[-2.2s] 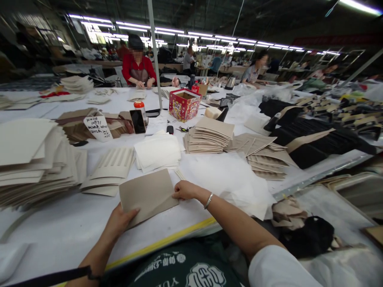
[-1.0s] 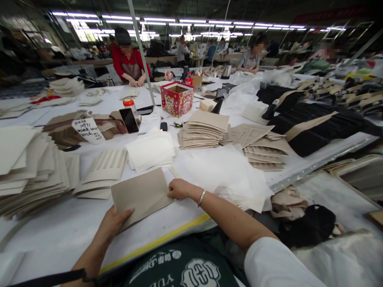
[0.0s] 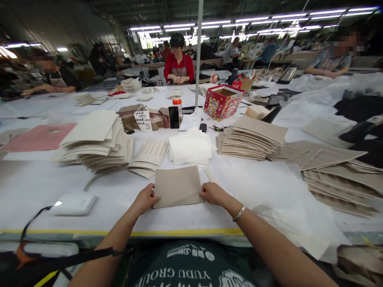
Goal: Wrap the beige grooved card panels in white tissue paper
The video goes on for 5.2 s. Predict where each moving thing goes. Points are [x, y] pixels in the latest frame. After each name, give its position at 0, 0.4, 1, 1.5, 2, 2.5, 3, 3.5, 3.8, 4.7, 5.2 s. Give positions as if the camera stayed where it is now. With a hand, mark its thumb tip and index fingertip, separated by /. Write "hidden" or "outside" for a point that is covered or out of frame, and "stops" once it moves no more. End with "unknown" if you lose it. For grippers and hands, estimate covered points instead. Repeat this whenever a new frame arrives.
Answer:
left hand: [160, 197]/[158, 190] [158, 198]/[158, 191] [188, 205]/[198, 200] [193, 204]/[200, 201] [197, 200]/[199, 201] [197, 196]/[198, 198] [198, 193]/[196, 195] [197, 194]/[196, 193] [196, 193]/[196, 191] [177, 209]/[185, 202] [159, 215]/[165, 206]
right hand: [203, 194]/[203, 196] [202, 194]/[203, 196] [202, 193]/[203, 194] [204, 182]/[203, 186] [203, 181]/[202, 184] [203, 179]/[200, 180] [201, 175]/[199, 173] [201, 167]/[199, 168] [199, 169]/[197, 167] [192, 207]/[186, 203] [202, 210]/[193, 202]

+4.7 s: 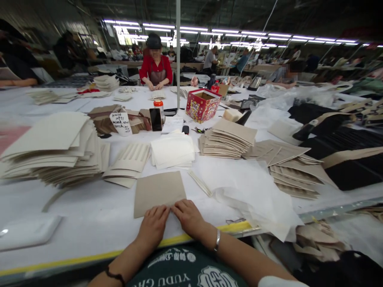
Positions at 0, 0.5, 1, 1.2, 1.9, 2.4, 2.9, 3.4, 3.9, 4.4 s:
beige covered card panel: [159, 194] [159, 193] [161, 200] [162, 201] [163, 201] [162, 201] [162, 202] [162, 202] [165, 203] [166, 203]
left hand: [161, 219]/[169, 210] [140, 229]/[148, 218] [160, 221]/[163, 215] [158, 221]/[154, 217] [158, 216]/[154, 209] [162, 207]/[163, 201] [161, 198]/[163, 194] [160, 195]/[163, 188] [156, 196]/[155, 186] [157, 196]/[155, 185]
right hand: [177, 215]/[171, 211] [187, 215]/[177, 209] [172, 220]/[166, 216] [173, 222]/[174, 218] [176, 211]/[174, 208] [170, 206]/[167, 201] [169, 198]/[167, 195] [170, 192]/[166, 187] [183, 189]/[178, 185] [188, 225]/[182, 214]

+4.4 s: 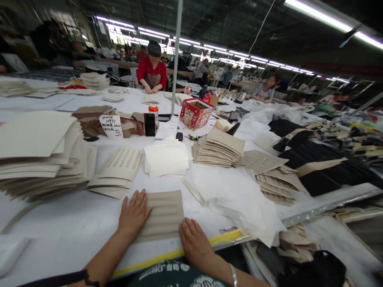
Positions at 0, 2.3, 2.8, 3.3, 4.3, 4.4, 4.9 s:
beige covered card panel: [160, 214] [160, 222] [159, 224] [158, 228] [160, 227] [161, 227] [158, 226]
cream flat scraper tool: [193, 191] [189, 191] [191, 211] [182, 221] [159, 246] [161, 266] [196, 213]
left hand: [150, 208]/[148, 195] [142, 236]/[145, 212] [147, 238]/[146, 215] [137, 235]/[141, 217] [138, 236]/[142, 217] [137, 235]/[141, 217] [175, 244]/[177, 224]
right hand: [184, 238]/[177, 226] [181, 188]/[179, 192] [184, 213]/[185, 216] unknown

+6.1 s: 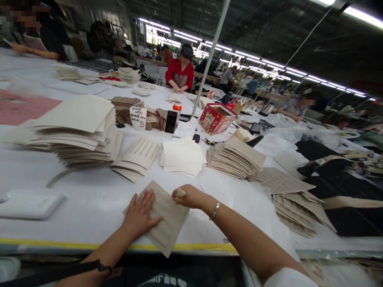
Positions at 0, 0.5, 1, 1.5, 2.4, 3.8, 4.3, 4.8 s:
cream flat scraper tool: [180, 193] [159, 188] [168, 193] [185, 207] hidden [184, 232] [153, 215] hidden
left hand: [160, 217]/[155, 195] [161, 218]/[156, 195] [160, 222]/[156, 196] [157, 228]/[153, 195] [155, 229]/[153, 195] [146, 232]/[152, 199] stops
right hand: [175, 200]/[173, 202] [156, 193]/[157, 193] [163, 198]/[162, 200] [173, 215]/[170, 217] unknown

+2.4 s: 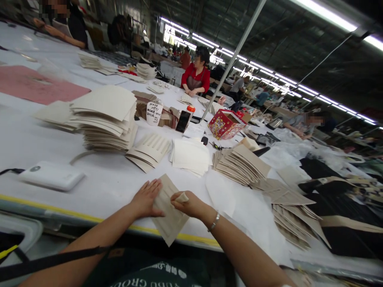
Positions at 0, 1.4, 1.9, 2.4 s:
cream flat scraper tool: hidden [192, 221] [164, 202] hidden
left hand: [163, 216]/[162, 185] [155, 216]/[161, 188] stops

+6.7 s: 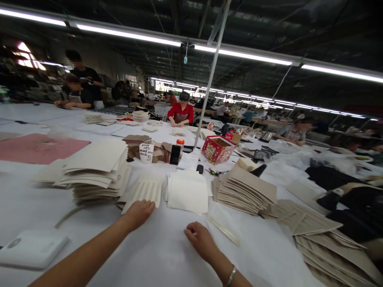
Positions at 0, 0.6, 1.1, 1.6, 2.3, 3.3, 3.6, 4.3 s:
cream grooved card panel: [144, 194] [150, 239] [154, 262] [170, 257] stops
beige sheet with white back: [187, 191] [187, 191] [187, 191] [187, 191] [186, 189] [169, 225] [168, 232] [166, 249]
translucent white backing paper: hidden hidden hidden hidden hidden [279, 260] [291, 268] [291, 268]
left hand: [148, 210]/[154, 210] [162, 266]/[165, 261] outside/[173, 285] [168, 239]/[174, 231] [176, 210]/[171, 196] [159, 214]/[159, 215] [166, 219]/[167, 222] [166, 243]/[174, 232]
right hand: [185, 230]/[184, 231] [169, 259]/[172, 257] [177, 256]/[177, 261] [180, 208]/[178, 208] [184, 203]/[184, 204] [308, 262]/[309, 265] [249, 269]/[243, 250] outside/[182, 249]

